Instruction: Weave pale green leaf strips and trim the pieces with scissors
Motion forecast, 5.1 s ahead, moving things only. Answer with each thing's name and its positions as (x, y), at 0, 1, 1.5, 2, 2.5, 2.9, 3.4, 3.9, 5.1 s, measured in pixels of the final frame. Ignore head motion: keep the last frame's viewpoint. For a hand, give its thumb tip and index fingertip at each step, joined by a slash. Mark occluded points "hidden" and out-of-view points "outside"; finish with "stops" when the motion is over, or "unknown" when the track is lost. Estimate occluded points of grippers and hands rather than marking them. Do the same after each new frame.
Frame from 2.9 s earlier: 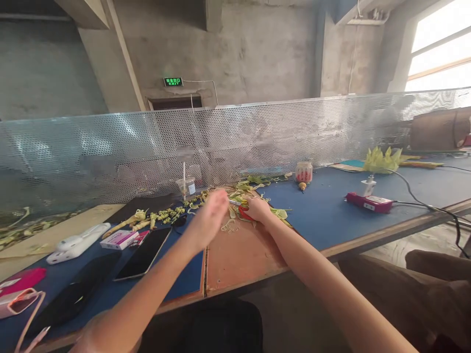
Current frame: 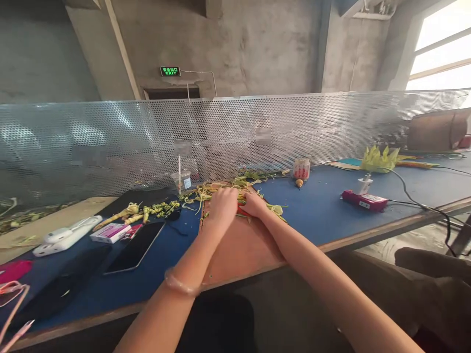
scissors with red and yellow handles: hidden (244, 181) (262, 241) (266, 230) (260, 239) stops
small woven pale green leaf piece: hidden (211, 208) (205, 229) (230, 189) (220, 206) (218, 221) stops
left hand: (237, 201)/(240, 198) (211, 212)/(210, 199) (204, 232)/(205, 220) (227, 192)/(229, 182) (216, 204)/(220, 197) (222, 209)/(226, 206) (226, 213)/(229, 212) (226, 218)/(231, 215) (225, 213)/(230, 213)

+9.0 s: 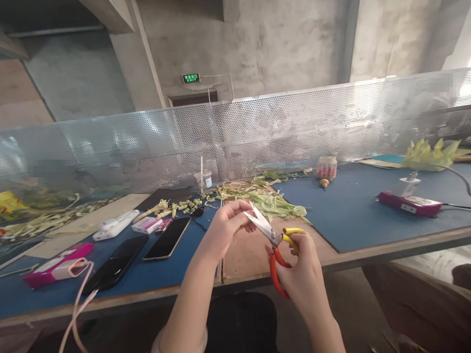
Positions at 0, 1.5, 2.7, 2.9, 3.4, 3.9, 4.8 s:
scissors with red and yellow handles: (275, 238) (279, 215) (257, 209) stops
small woven pale green leaf piece: (245, 219) (241, 207) (227, 210) stops
left hand: (254, 214)/(255, 216) (248, 210)/(248, 205) (236, 212)/(236, 208) (236, 212)/(237, 208) (237, 212)/(237, 208) (234, 211)/(232, 207) (233, 211)/(229, 207)
right hand: (273, 250)/(286, 241) (277, 225)/(287, 212) (259, 213)/(260, 203) stops

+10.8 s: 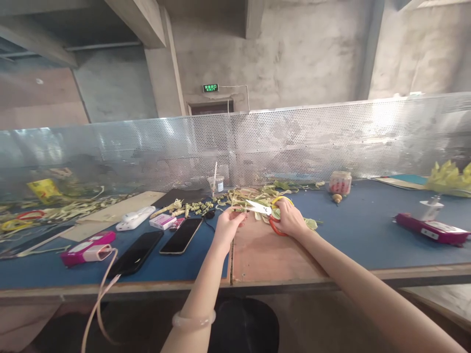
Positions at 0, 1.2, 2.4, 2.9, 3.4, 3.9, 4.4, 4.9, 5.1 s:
left hand: (246, 214)/(244, 210) (246, 215)/(248, 217) (235, 208)/(235, 214) (237, 210)/(237, 215) (244, 214)/(241, 217) (247, 217)/(245, 219) stops

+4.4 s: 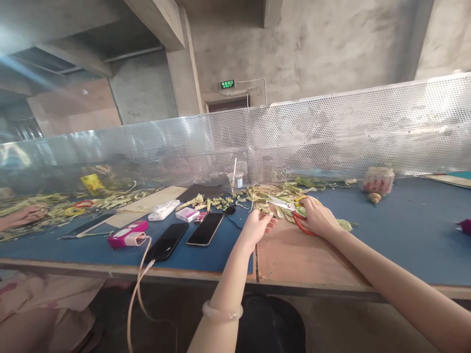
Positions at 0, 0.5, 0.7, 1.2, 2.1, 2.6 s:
small woven pale green leaf piece: (265, 213) (265, 212) (265, 213) (265, 213) (265, 214) (240, 237)
left hand: (272, 215)/(271, 216) (272, 215)/(271, 216) (273, 215)/(271, 217) (273, 215)/(272, 217) (276, 216)/(275, 219) (241, 240)/(241, 242)

